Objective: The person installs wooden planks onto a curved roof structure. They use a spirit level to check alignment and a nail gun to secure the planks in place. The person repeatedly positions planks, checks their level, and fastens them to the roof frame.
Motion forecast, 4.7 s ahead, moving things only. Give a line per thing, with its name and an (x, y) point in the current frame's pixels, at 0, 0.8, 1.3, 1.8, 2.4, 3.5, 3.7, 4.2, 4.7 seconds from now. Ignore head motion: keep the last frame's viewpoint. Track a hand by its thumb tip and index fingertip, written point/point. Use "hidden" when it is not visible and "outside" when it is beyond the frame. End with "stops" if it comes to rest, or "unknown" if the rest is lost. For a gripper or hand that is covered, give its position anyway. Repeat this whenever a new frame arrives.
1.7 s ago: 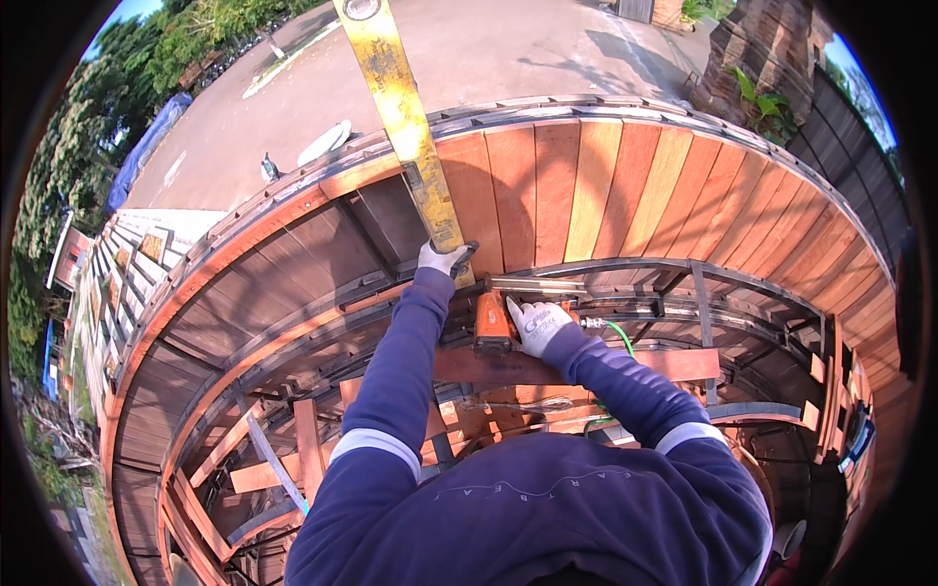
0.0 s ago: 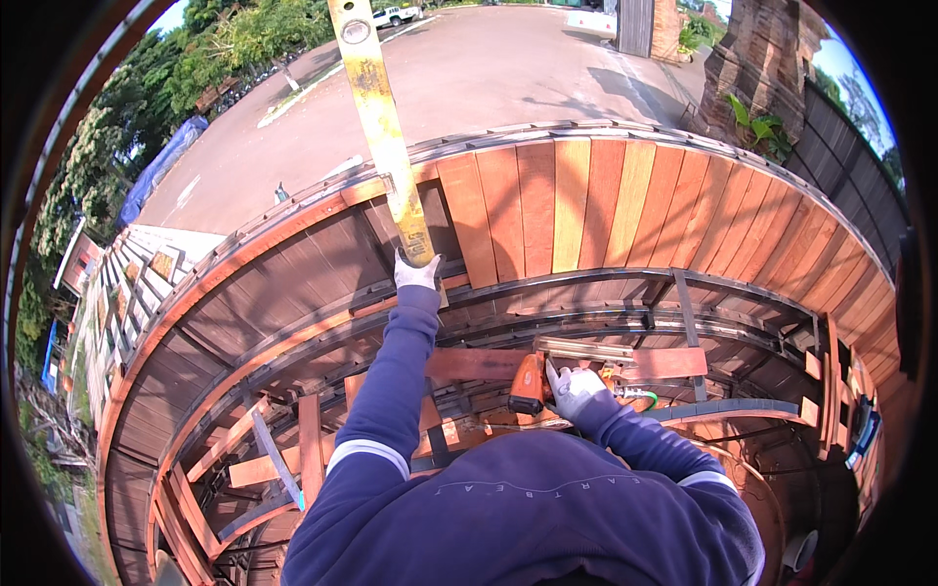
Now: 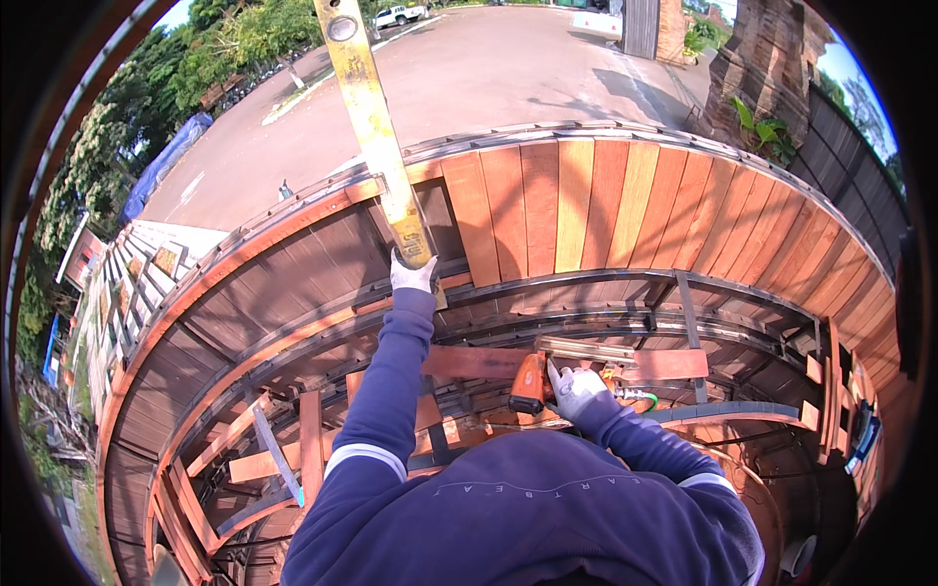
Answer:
yellow spirit level: (380, 144) (172, 435) (244, 430) (268, 393) (712, 425) (739, 352) (742, 369) (750, 483) (744, 460)
orange nail gun: (545, 384) (561, 353) (557, 350) (543, 370) stops
reddish wooden plank: (428, 413) (428, 413) (428, 413) (428, 413) (378, 437) (303, 390) (319, 259) (435, 212) (449, 225)
left hand: (435, 258)/(401, 244) (252, 490)/(231, 486) (298, 529)/(278, 522) (340, 517)/(314, 495) (368, 400)/(336, 384) (285, 359)/(287, 349) (300, 249)/(298, 234) (417, 193)/(413, 186) (442, 210)/(433, 200)
right hand: (552, 403)/(554, 364) (567, 377)/(570, 333) (561, 372)/(564, 328) (470, 450)/(476, 400) (680, 451)/(679, 403) (736, 354)/(726, 333) (739, 373)/(736, 350) (737, 487)/(741, 466) (724, 466)/(727, 448)

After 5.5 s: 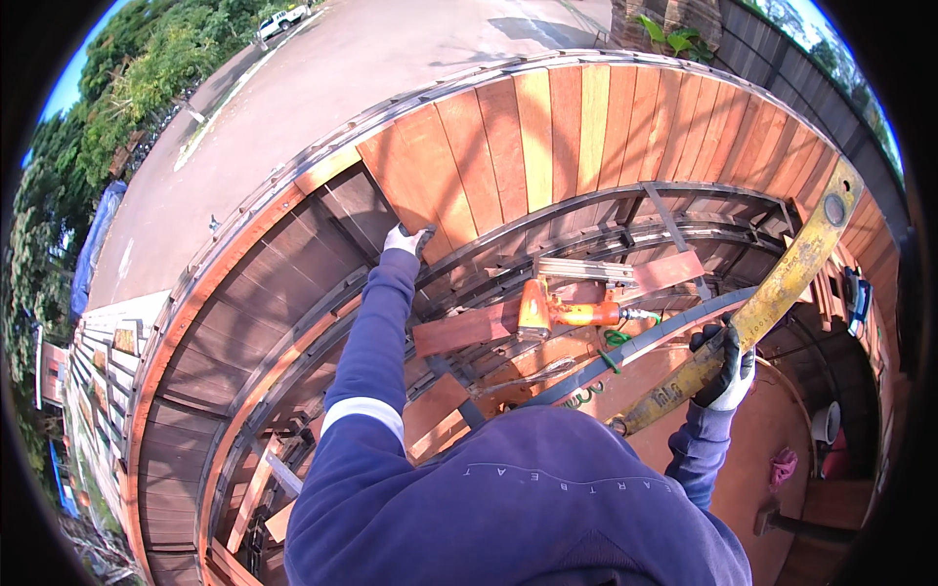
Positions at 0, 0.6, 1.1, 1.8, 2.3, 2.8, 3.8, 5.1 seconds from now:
yellow spirit level: (750, 322) (535, 145) (327, 124) (323, 142) (321, 145) (330, 153) (330, 150) (338, 144)
reddish wooden plank: (406, 193) (385, 194) (398, 201) stops
left hand: (430, 229)/(421, 221) (437, 290)/(438, 232) (383, 210)/(370, 194) (369, 211)/(360, 193) (374, 217)/(360, 199) (349, 211)/(364, 200) (393, 198)/(372, 187) (417, 251)/(404, 241)
right hand: (735, 334)/(728, 316) (523, 180)/(497, 152) (335, 140)/(325, 119) (338, 153)/(344, 140) (342, 154)/(334, 144) (341, 145)/(326, 142) (351, 143)/(343, 137) (391, 130)/(387, 123)

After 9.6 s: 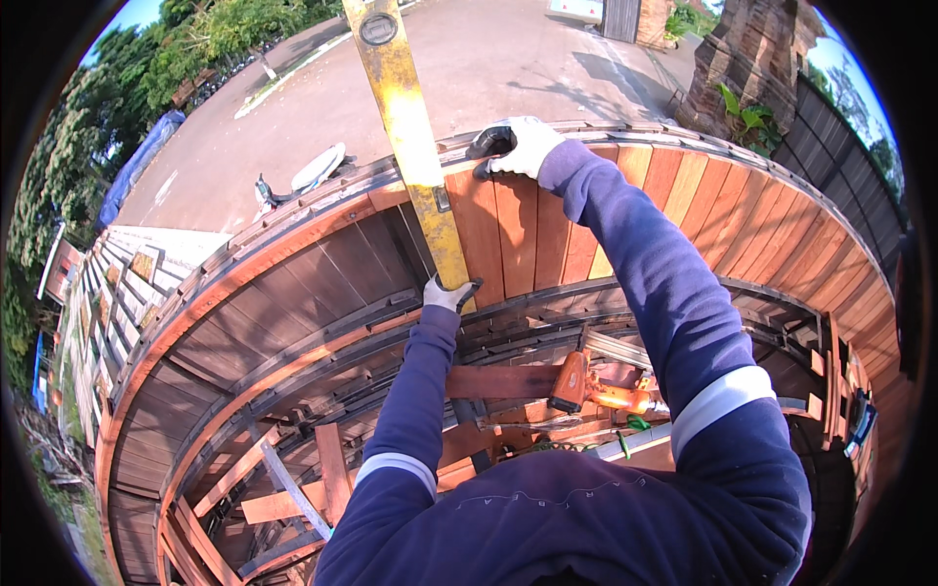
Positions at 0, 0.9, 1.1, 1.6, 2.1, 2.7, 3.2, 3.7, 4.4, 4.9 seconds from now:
right hand: (483, 172)/(482, 154) (481, 173)/(478, 157) (484, 173)/(484, 152) (482, 157)/(484, 135) (590, 416)/(606, 364) (594, 348)/(602, 311) (494, 174)/(487, 159) stops

